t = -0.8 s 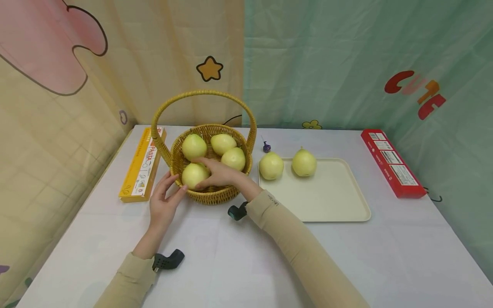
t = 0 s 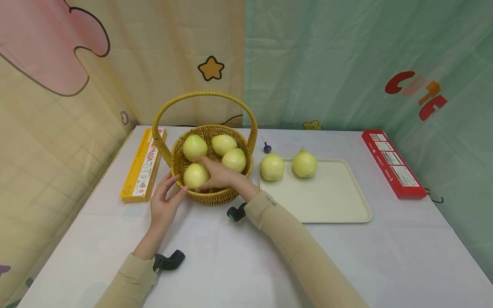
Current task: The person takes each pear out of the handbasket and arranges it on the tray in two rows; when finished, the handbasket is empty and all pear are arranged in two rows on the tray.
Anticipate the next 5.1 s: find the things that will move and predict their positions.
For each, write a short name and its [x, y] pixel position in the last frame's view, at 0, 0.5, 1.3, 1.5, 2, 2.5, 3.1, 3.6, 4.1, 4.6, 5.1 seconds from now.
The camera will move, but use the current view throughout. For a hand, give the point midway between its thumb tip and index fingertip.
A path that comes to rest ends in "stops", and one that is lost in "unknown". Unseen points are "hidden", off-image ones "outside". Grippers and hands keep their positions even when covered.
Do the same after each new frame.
yellow-green pear: [196, 177] [197, 176] [211, 170] [228, 163] [294, 146] [331, 141] [346, 146] [344, 154] [342, 162] [339, 166] [338, 167]
right hand: [191, 175] [192, 175] [208, 169] [227, 163] [296, 145] [334, 139] [347, 143] [346, 149] [342, 156] [341, 161] [340, 162]

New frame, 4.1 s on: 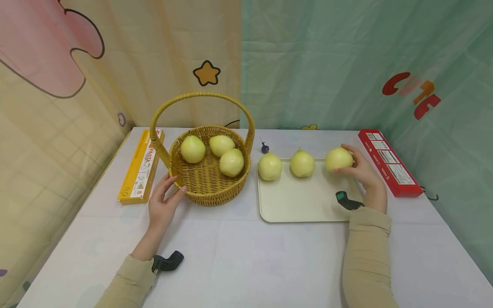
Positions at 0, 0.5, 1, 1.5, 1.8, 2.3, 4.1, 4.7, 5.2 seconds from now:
right hand: [339, 155] [338, 160] [337, 161] [336, 162] [337, 161] [336, 160] [344, 157] [346, 137] [295, 128]

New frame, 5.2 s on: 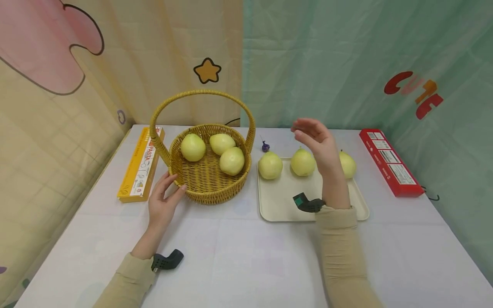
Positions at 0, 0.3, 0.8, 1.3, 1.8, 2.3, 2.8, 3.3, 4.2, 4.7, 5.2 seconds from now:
yellow-green pear: [232, 161] [232, 161] [232, 161] [231, 162] [229, 162] [226, 165] [224, 166] [222, 167] [220, 168] stops
right hand: [296, 127] [255, 134] [229, 146] [223, 153] [221, 155] [220, 159] [219, 161] [219, 160] [214, 165] stops

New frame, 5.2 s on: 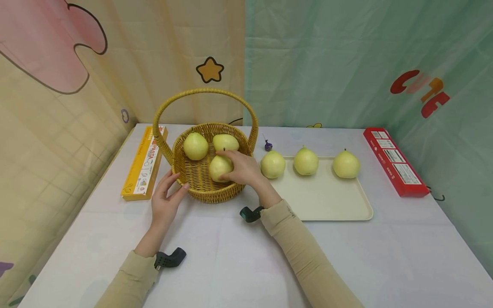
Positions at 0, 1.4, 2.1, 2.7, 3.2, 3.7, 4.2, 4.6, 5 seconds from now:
yellow-green pear: [221, 168] [263, 163] [276, 189] [276, 198] stops
right hand: [215, 165] [262, 161] [277, 186] [276, 194] stops

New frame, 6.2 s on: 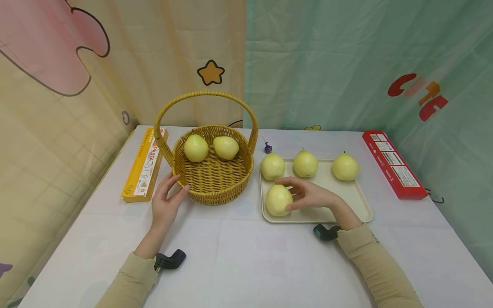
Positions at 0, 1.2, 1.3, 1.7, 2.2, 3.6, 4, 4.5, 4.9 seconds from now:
right hand: [280, 197] [279, 196] [280, 195] [287, 176] [233, 141] [210, 142] [209, 141] [210, 144] [210, 147]

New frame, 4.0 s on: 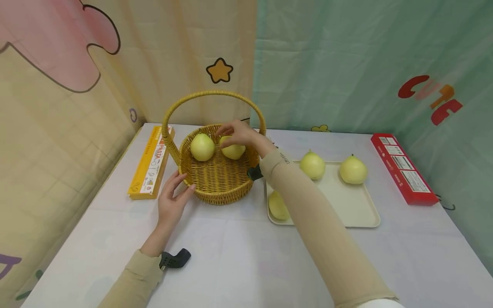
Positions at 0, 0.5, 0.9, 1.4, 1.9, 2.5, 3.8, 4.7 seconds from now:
yellow-green pear: [233, 147] [233, 148] [233, 148] [232, 150] [233, 151] [232, 153] [296, 142] [326, 180]
right hand: [215, 141] [216, 144] [216, 146] [223, 148] [224, 151] [222, 153] [300, 138] [331, 175]

